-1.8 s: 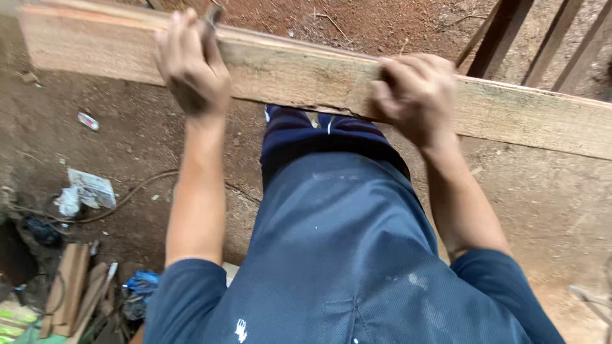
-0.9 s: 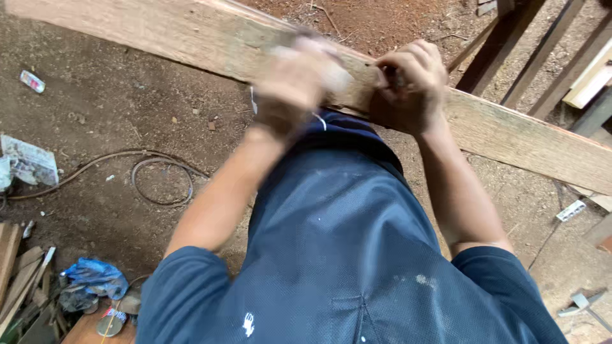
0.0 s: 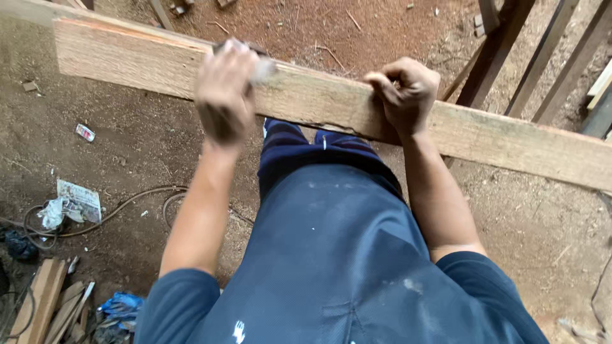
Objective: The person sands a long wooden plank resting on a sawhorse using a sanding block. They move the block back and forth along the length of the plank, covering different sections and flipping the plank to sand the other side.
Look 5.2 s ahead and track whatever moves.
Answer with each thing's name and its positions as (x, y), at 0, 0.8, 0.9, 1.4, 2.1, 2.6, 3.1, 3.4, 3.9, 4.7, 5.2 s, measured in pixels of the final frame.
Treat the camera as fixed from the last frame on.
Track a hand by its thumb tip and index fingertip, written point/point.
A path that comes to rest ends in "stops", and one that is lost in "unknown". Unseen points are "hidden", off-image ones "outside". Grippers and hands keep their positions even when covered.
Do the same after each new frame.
folded piece of sandpaper: (245, 57) (348, 61) (396, 78) (363, 61) (285, 85) (378, 98) (471, 108) (331, 76) (383, 82) (460, 98) (381, 97)
long wooden plank: (373, 110) (344, 82) (346, 82) (311, 81) (295, 79) (321, 89) (350, 94) (352, 82) (338, 87) (345, 83) (339, 80)
left hand: (264, 63)/(266, 58) (246, 38)/(233, 19) (246, 39)/(232, 23) (244, 50)/(231, 31) (238, 102)/(243, 43) (244, 117)/(259, 46) (276, 124)/(287, 45) (309, 114)/(321, 47) (322, 121)/(334, 41) (322, 118)/(344, 37) (328, 120)/(357, 50)
right hand: (374, 67)/(379, 70) (301, 92)/(338, 56) (348, 92)/(397, 60) (318, 49)/(366, 52) (328, 80)/(341, 70) (367, 96)/(374, 87) (412, 95)/(410, 87) (383, 102)/(376, 95) (418, 89)/(400, 88) (428, 113)/(442, 99) (407, 115)/(408, 106)

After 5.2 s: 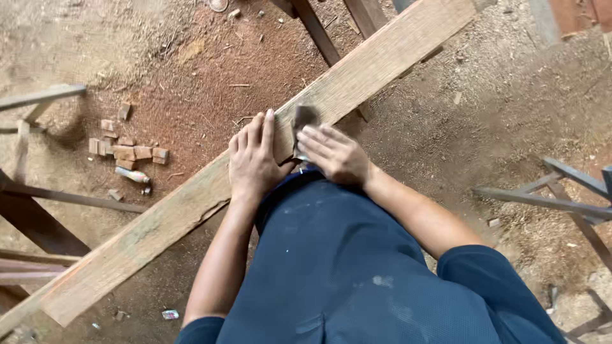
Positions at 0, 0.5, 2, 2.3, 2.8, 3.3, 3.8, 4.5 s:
folded piece of sandpaper: (306, 127) (375, 83) (431, 20) (379, 43) (398, 14) (414, 18) (379, 42) outside
long wooden plank: (277, 137) (277, 148) (271, 129) (256, 128) (245, 137) (257, 128) (255, 129) (252, 131)
left hand: (298, 163)/(268, 111) (307, 166)/(279, 117) (388, 96)/(349, 57) (330, 67)/(290, 69) (310, 62)/(295, 77) (315, 60)/(302, 72) (317, 59)/(304, 74) (311, 62)/(300, 78)
right hand: (333, 120)/(330, 112) (387, 82)/(379, 84) (409, 45)/outside (376, 71)/(375, 11) (377, 62)/outside (395, 58)/(404, 2) (392, 65)/(387, 28) (413, 11)/outside

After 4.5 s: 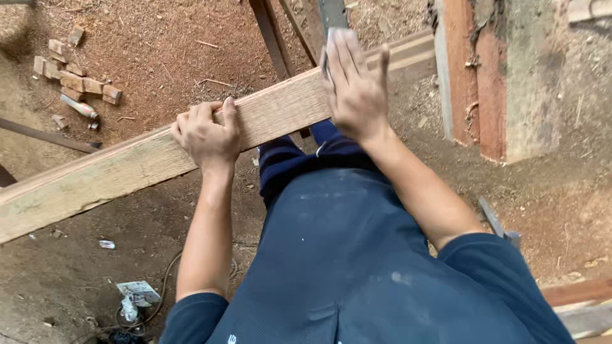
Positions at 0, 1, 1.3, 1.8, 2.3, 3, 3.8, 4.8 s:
folded piece of sandpaper: (337, 53) (331, 97) (339, 111) (332, 110) (293, 125) (260, 131) (282, 107) (258, 128)
long wooden plank: (148, 161) (123, 181) (128, 189) (128, 176) (132, 177) (118, 178) (120, 179) (127, 172)
left hand: (228, 102)/(219, 112) (214, 112)/(205, 123) (213, 114)/(206, 124) (218, 107)/(207, 118) (216, 111)/(206, 123) (212, 105)/(204, 115) (212, 108)/(202, 115) (211, 106)/(200, 108)
right hand: (326, 88)/(336, 51) (318, 123)/(315, 86) (320, 131)/(322, 103) (332, 122)/(331, 94) (312, 140)/(301, 115) (283, 145)/(267, 123) (285, 138)/(278, 102) (273, 146)/(258, 122)

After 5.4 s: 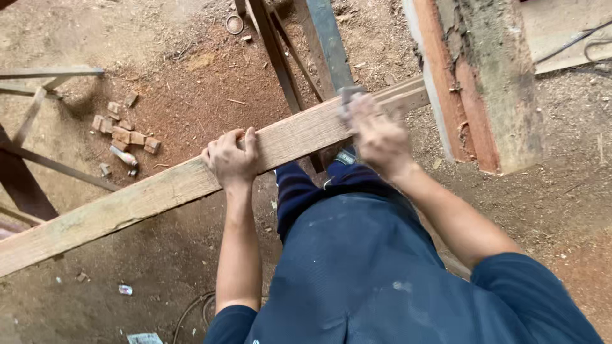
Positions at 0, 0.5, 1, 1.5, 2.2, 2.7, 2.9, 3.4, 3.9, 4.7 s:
folded piece of sandpaper: (352, 103) (343, 105) (297, 130) (316, 128) (356, 67) (358, 92) (353, 84) (345, 82) (280, 153) (282, 128)
long wooden plank: (177, 186) (179, 176) (175, 178) (172, 175) (179, 173) (177, 175) (177, 175) (173, 182) (171, 185) (164, 193)
left hand: (251, 125)/(242, 129) (253, 122)/(243, 126) (252, 123)/(242, 127) (253, 124)/(243, 128) (252, 119)/(242, 130) (251, 121)/(241, 132) (251, 122)/(240, 133) (248, 124)/(239, 134) (250, 128)/(227, 126) (225, 145)/(221, 111)
right hand: (346, 128)/(339, 105) (341, 134)/(330, 113) (318, 146)/(298, 129) (324, 145)/(315, 127) (348, 95)/(351, 69) (354, 108)/(354, 84) (355, 107)/(351, 85) (345, 101)/(341, 77) (304, 162)/(286, 146) (287, 146)/(279, 122)

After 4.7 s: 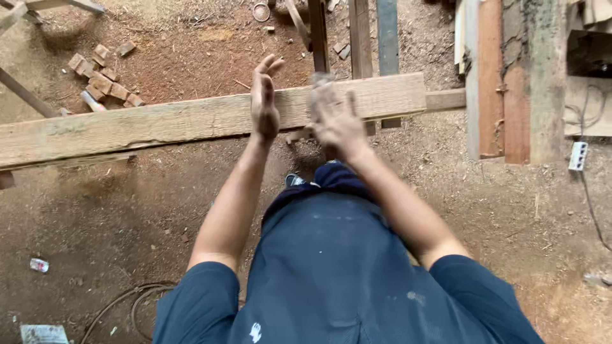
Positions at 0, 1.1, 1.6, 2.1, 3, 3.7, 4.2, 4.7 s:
folded piece of sandpaper: (322, 91) (319, 89) (319, 63) (366, 62) (401, 59) (315, 73) (296, 76) (257, 93)
long wooden plank: (186, 121) (248, 85) (268, 51) (275, 68) (271, 70) (275, 60) (255, 67) (232, 85)
left hand: (275, 84)/(269, 55) (328, 89)/(329, 80) (338, 65)/(321, 46) (374, 74)/(374, 52) (383, 70)/(385, 49) (338, 73)/(324, 61) (316, 67)/(304, 59) (277, 79)/(269, 78)
right hand: (321, 111)/(321, 84) (411, 39)/(407, 44) (412, 17)/(405, 19) (429, 10)/(420, 13) outside (441, 0)/(418, 10) (402, 40)/(395, 19) (397, 21)/(404, 28)

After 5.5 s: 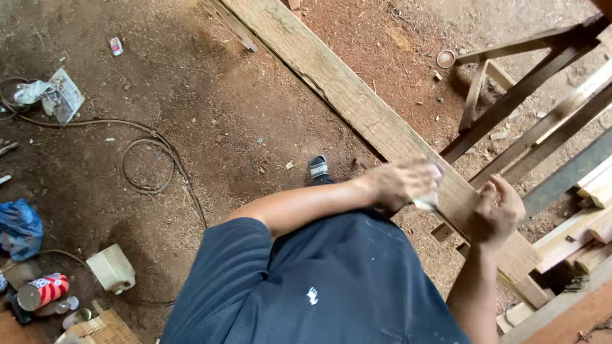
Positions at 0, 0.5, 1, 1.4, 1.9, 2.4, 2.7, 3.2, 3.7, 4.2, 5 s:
folded piece of sandpaper: (427, 183) (379, 135) (363, 118) (313, 64) (317, 77) (339, 96) (218, 22) (275, 63) (304, 82) (264, 50) (184, 7)
long wooden plank: (339, 86) (359, 119) (354, 110) (365, 109) (359, 99) (374, 127) (366, 133) (360, 144) (372, 146) (347, 154) (315, 138)
left hand: (411, 179)/(437, 181) (369, 128)/(381, 131) (362, 101)/(364, 107) (326, 67)/(327, 65) (325, 74)/(329, 76) (326, 90)/(336, 88) (221, 18)/(230, 25) (276, 73)/(285, 69) (291, 69)/(299, 74) (250, 53)/(262, 39) (180, 14)/(198, 13)
right hand: (488, 186)/(488, 183) (458, 187)/(455, 199) (459, 181)/(459, 192) (381, 151)/(412, 119) (363, 147)/(388, 110) (343, 145)/(379, 105) (345, 155)/(382, 113) (344, 139)/(373, 112) (358, 131)/(380, 121) (297, 141)/(320, 104) (268, 124)/(280, 93)

